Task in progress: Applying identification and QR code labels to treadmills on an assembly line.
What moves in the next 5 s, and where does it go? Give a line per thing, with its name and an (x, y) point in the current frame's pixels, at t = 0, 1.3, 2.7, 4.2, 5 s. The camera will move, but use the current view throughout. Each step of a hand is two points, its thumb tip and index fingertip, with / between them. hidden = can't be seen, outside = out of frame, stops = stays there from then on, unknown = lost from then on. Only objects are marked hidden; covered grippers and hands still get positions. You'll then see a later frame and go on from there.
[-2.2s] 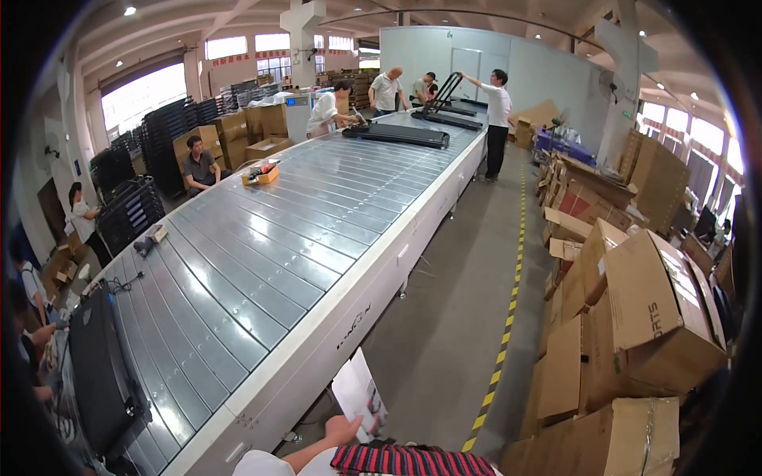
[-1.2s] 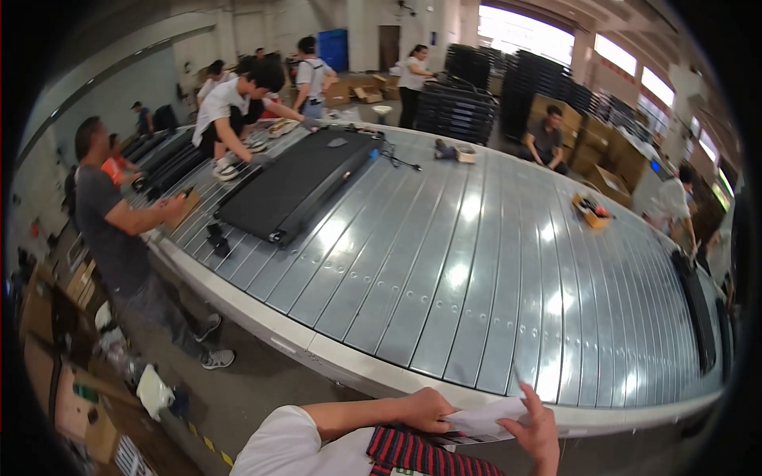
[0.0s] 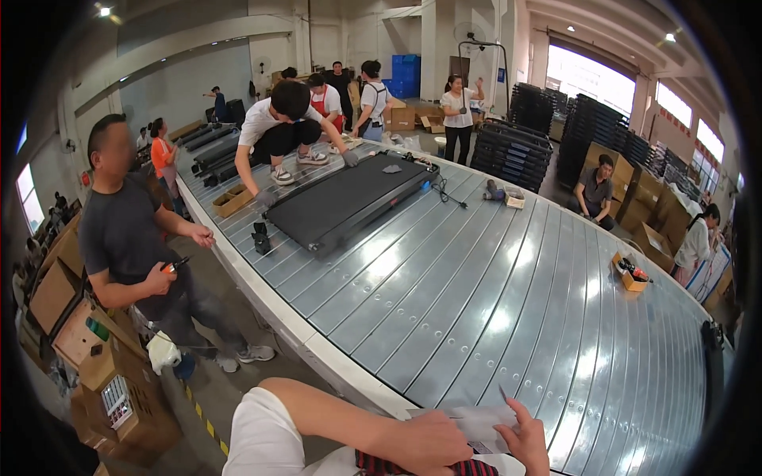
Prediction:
white backing sheet with labels: (474, 426) (501, 421) (527, 419) (517, 426) (509, 438)
red and black warning sticker: (504, 394) (529, 388) (562, 383) (538, 398) (520, 406)
left hand: (456, 469)/(456, 460) (410, 467)/(421, 454) (451, 458)/(449, 455) (502, 429)/(497, 410) (495, 445)/(487, 443)
right hand: (498, 431)/(510, 403) (529, 420)/(536, 393) (553, 414)/(567, 390) (533, 429)/(541, 405) (522, 436)/(527, 414)

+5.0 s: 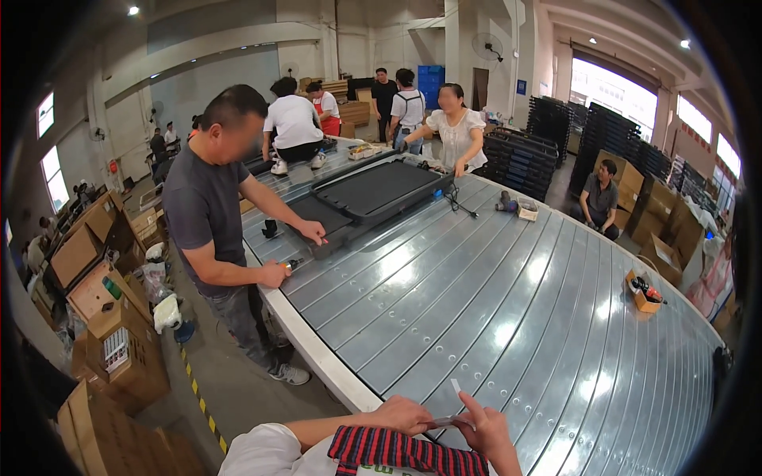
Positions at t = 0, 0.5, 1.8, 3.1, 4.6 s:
white backing sheet with labels: (444, 422) (440, 427) (426, 432) (339, 451) outside
red and black warning sticker: (456, 387) (452, 392) (441, 402) (335, 424) outside
left hand: (430, 428)/(424, 425) (426, 432)/(417, 430) (420, 438)/(409, 437) (333, 459)/(326, 459) outside
right hand: (458, 423)/(461, 396) (453, 428)/(457, 400) (439, 436)/(447, 409) (351, 455)/(343, 431) outside

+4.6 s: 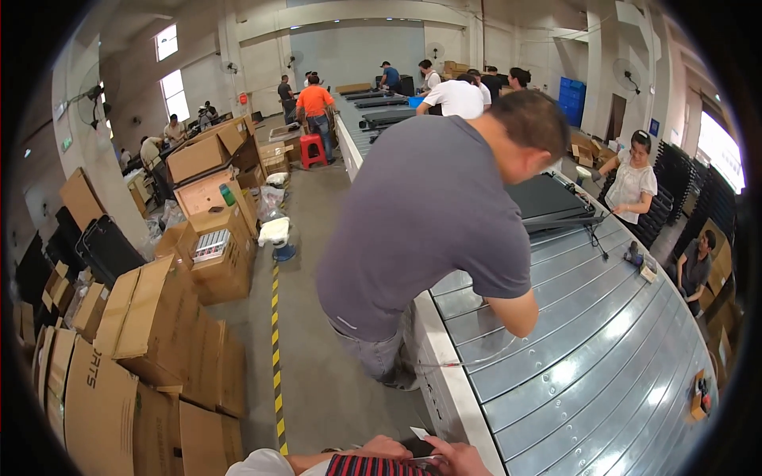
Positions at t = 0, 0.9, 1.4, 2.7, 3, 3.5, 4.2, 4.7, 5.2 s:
white backing sheet with labels: (421, 459) outside outside outside outside outside outside (439, 391) (467, 346)
red and black warning sticker: (420, 433) (334, 462) (343, 473) (430, 455) (368, 454) (343, 459) (391, 464) (553, 457) (548, 413)
left hand: (404, 467)/(402, 463) outside outside outside outside outside outside (407, 384)/(428, 385) (428, 347)/(449, 345)
right hand: (437, 459)/(431, 438) outside/(341, 467) outside outside/(437, 464) outside/(377, 462) outside/(347, 468) outside/(399, 473) outside/(551, 464) (526, 437)/(549, 422)

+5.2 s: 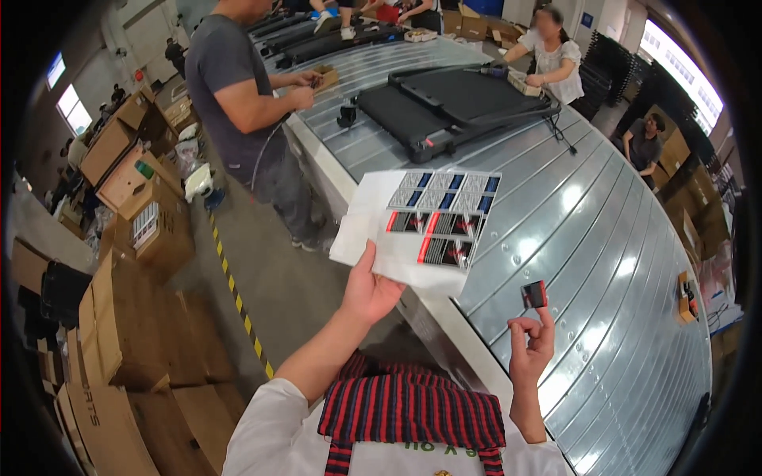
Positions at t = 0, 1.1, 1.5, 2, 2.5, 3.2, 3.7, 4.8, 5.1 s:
white backing sheet with labels: (417, 230) (383, 231) (397, 206) (406, 197) (387, 165) (394, 161) (400, 162) (405, 168) (404, 167)
red and black warning sticker: (535, 294) (423, 201) (424, 174) (433, 169) (459, 155) (443, 148) stops
left hand: (371, 241)/(394, 233) (351, 230)/(353, 231) (365, 215)/(373, 205) (382, 197)/(386, 196) (369, 157)/(367, 159) (399, 154)/(403, 153) (409, 154)/(410, 153) (417, 159)/(430, 158) (419, 158)/(433, 159)
right hand: (517, 326)/(538, 304) (403, 248)/(443, 221) (409, 214)/(431, 194) (421, 204)/(434, 194) (466, 167)/(469, 169) (449, 159)/(449, 161) stops

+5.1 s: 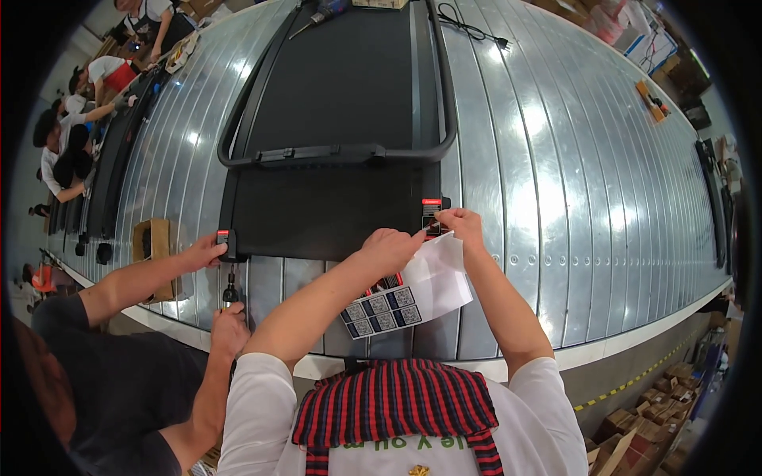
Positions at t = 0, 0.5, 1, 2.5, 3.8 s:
white backing sheet with labels: (407, 289) (408, 293) (405, 317) (367, 388) outside
red and black warning sticker: (432, 213) (433, 212) (430, 212) (435, 287) hidden
left hand: (409, 257)/(420, 235) (411, 258)/(420, 236) (396, 306)/(395, 304) (366, 402)/(357, 394) outside
right hand: (438, 214)/(441, 217) (430, 222)/(452, 212) (428, 216)/(447, 218) (396, 344)/(386, 322) outside

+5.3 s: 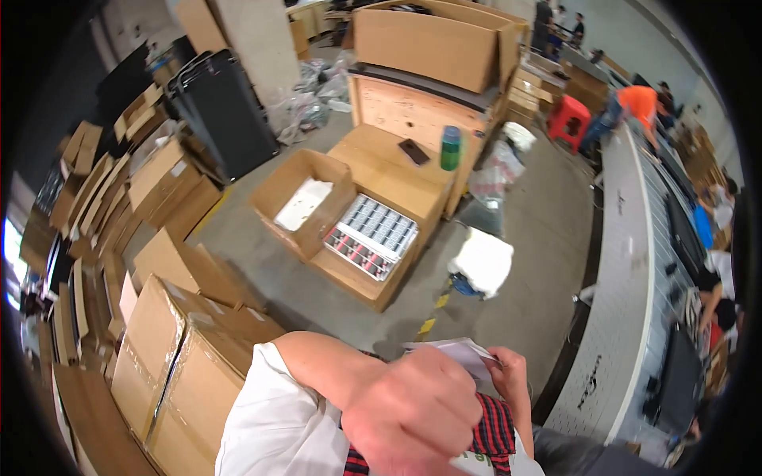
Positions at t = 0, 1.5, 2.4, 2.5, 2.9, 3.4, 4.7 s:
white backing sheet with labels: (458, 361) (427, 264) (563, 293) (566, 298) (557, 276) (520, 269) hidden
left hand: outside (422, 270)/(418, 270) (543, 275)/(561, 295) (546, 280)/(563, 298) (539, 263)/(554, 283) (497, 252)/(511, 269) unknown
right hand: (486, 361)/(488, 353) (443, 255)/(440, 238) (536, 319)/(546, 310) (538, 320)/(548, 310) (537, 302)/(542, 295) (568, 297)/(567, 294) (562, 357)/(550, 348)

